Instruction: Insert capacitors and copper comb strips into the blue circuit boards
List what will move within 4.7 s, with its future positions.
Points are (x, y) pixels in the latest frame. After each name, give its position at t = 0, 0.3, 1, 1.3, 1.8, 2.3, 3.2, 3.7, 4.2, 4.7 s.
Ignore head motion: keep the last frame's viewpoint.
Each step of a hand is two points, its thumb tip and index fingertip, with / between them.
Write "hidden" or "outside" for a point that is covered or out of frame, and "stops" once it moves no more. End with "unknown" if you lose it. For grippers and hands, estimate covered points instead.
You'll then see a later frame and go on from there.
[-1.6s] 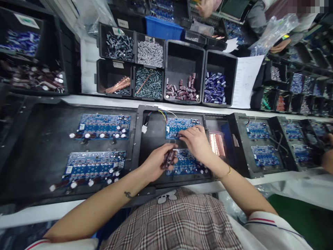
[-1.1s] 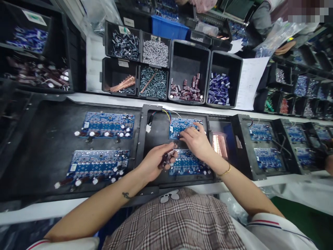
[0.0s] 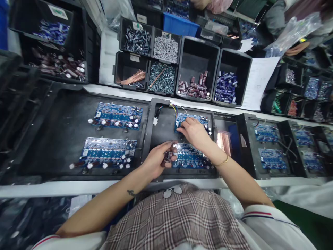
handful of brown capacitors: (169, 156) (168, 154) (184, 200) (182, 196) (182, 197) (179, 200) hidden hidden hidden hidden
brown capacitor: hidden hidden (198, 164) (195, 166) (188, 165) (188, 166) (188, 164) (179, 163) hidden hidden
bunch of copper comb strips: (134, 78) (134, 78) (134, 78) (134, 78) (134, 78) (134, 78) (139, 69) (141, 65) (140, 63) (179, 142)
left hand: (174, 144)/(178, 142) (171, 142)/(176, 145) (197, 184)/(200, 193) (191, 179)/(194, 186) (187, 191)/(193, 186) (188, 186)/(191, 185) unknown
right hand: (177, 129)/(181, 128) (175, 130)/(179, 128) (202, 167)/(196, 164) (200, 175)/(192, 167) (192, 167)/(188, 164) (191, 170)/(186, 165) (193, 167)/(190, 164) (178, 166)/(176, 163) (178, 170)/(174, 168) (199, 160)/(192, 153)

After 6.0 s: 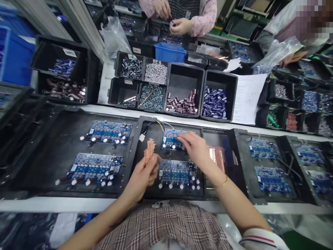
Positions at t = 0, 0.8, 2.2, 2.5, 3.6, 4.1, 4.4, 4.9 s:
bunch of copper comb strips: (149, 151) (151, 157) (131, 162) (122, 157) (131, 152) (37, 151) (31, 147) (164, 164)
black tray with two blue boards: (169, 158) (169, 158) (169, 158) (167, 155) (176, 159) (88, 153) (86, 149) (70, 147)
black tray with two blue boards: (81, 151) (81, 151) (81, 151) (81, 151) (81, 151) outside outside outside
black tray with two blue boards: (266, 165) (266, 165) (266, 165) (266, 165) (266, 165) (266, 165) (266, 165) (251, 170)
copper comb strip: (174, 138) (175, 141) (181, 146) (181, 146) (181, 146) hidden hidden hidden
copper comb strip: hidden hidden (176, 178) (175, 174) (182, 176) hidden hidden hidden
left hand: (159, 155)/(159, 161) (160, 165)/(157, 167) (142, 175)/(141, 175) (127, 166)/(123, 169) (124, 165)/(119, 165) (0, 169)/outside outside (175, 174)/(167, 191)
right hand: (178, 140)/(174, 139) (175, 142)/(171, 144) (180, 178)/(174, 175) (173, 182)/(169, 181) (209, 177)/(212, 156) (118, 174)/(131, 146) (156, 171)/(162, 146) (212, 177)/(219, 167)

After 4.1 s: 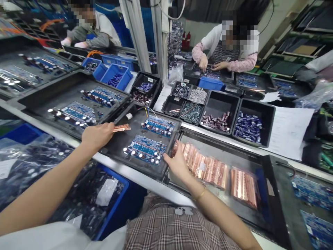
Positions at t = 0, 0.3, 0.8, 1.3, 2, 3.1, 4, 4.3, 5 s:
bunch of copper comb strips: (121, 128) (120, 124) (196, 159) (195, 155) (183, 149) (186, 150) (186, 158) (189, 161) (174, 109)
black tray with two blue boards: (143, 138) (142, 135) (139, 131) stops
black tray with two blue boards: (75, 104) (79, 99) (130, 108) hidden hidden hidden hidden hidden hidden
black tray with two blue boards: (310, 208) (310, 208) (291, 196) (220, 164) (198, 158) stops
copper comb strip: hidden hidden hidden (238, 155) (206, 144) (208, 147) (212, 149) stops
copper comb strip: hidden hidden hidden hidden hidden hidden (200, 171) (204, 169) (216, 170)
left hand: (115, 129)/(111, 131) (116, 125)/(110, 127) (207, 167)/(199, 179) (209, 160)/(202, 158) (196, 152)/(187, 155) (195, 152)/(192, 155) (191, 163)/(189, 167) (197, 165)/(195, 172) (220, 115)/(215, 101)
right hand: (164, 154)/(175, 139) (192, 160)/(198, 145) (241, 190)/(250, 187) (239, 153)/(234, 152) (206, 143)/(201, 144) (214, 151)/(207, 150) (201, 173)/(195, 170) (202, 171)/(199, 165) (218, 178)/(213, 174)

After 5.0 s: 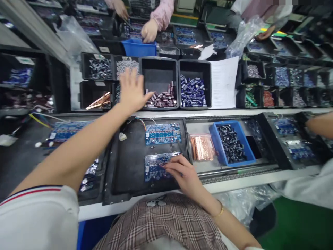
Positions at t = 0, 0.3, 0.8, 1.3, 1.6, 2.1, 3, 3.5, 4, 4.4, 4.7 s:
handful of blue capacitors: hidden (194, 94) (198, 92) (185, 112) (167, 148) (165, 191) (166, 155) (169, 155) (167, 162) stops
blue capacitor: hidden hidden hidden hidden (174, 140) (176, 133) (171, 132) (174, 133) hidden hidden hidden
blue capacitor: hidden hidden hidden hidden hidden hidden hidden (174, 144) (176, 137) stops
left hand: (156, 93)/(146, 75) (205, 105)/(201, 98) (199, 99)/(202, 96) (196, 97)/(197, 102) (177, 125)/(178, 131) (178, 175)/(182, 184) (175, 148)/(173, 149) (179, 156)/(177, 151) (171, 150)/(175, 150) (169, 148)/(174, 148) (168, 145)/(174, 151)
right hand: (169, 170)/(163, 168) (172, 171)/(164, 168) (160, 175)/(157, 174) (173, 159)/(166, 158) (177, 140)/(173, 132) (178, 134)/(174, 133) (177, 138)/(171, 138) (177, 145)/(175, 144) (178, 138)/(177, 139) (177, 139)/(176, 140) (176, 140)/(174, 140)

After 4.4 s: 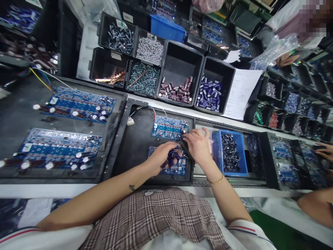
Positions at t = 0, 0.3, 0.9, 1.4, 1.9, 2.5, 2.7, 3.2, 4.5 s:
handful of blue capacitors: (173, 157) (174, 158) (173, 156) (174, 156) (176, 159) (168, 165) (167, 159) (175, 154) (167, 169)
blue capacitor: hidden hidden hidden hidden hidden hidden hidden (182, 152) (187, 138)
left hand: (177, 145)/(182, 146) (177, 142)/(180, 149) (178, 145)/(179, 148) (177, 142)/(182, 149) (185, 146)/(188, 154) (180, 156)/(182, 155) (175, 143)/(177, 147) (187, 159)/(179, 154) (173, 156)/(174, 162)
right hand: (185, 138)/(183, 138) (184, 139)/(182, 137) (186, 136)/(183, 136) (183, 140)/(180, 136) (189, 139)/(187, 137) (189, 134)/(186, 133) (188, 136)/(187, 134) (186, 150)/(182, 148) (189, 140)/(187, 142)

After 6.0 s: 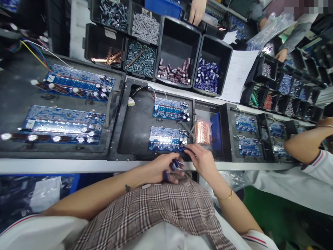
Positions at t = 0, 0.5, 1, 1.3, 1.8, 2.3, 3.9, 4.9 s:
handful of brown capacitors: hidden hidden hidden hidden hidden hidden (169, 66) (153, 136)
left hand: (182, 154)/(184, 161) (181, 158)/(181, 160) (183, 151)/(187, 163) (181, 160)/(187, 163) (182, 155)/(182, 160) (181, 149)/(179, 163) (182, 46)/(177, 51) (160, 125)/(164, 130)
right hand: (187, 152)/(183, 149) (183, 153)/(181, 147) (194, 150)/(187, 146) (190, 146)/(186, 144) (189, 144)/(186, 144) (189, 147)/(185, 144) (192, 152)/(191, 150) (178, 117)/(175, 115)

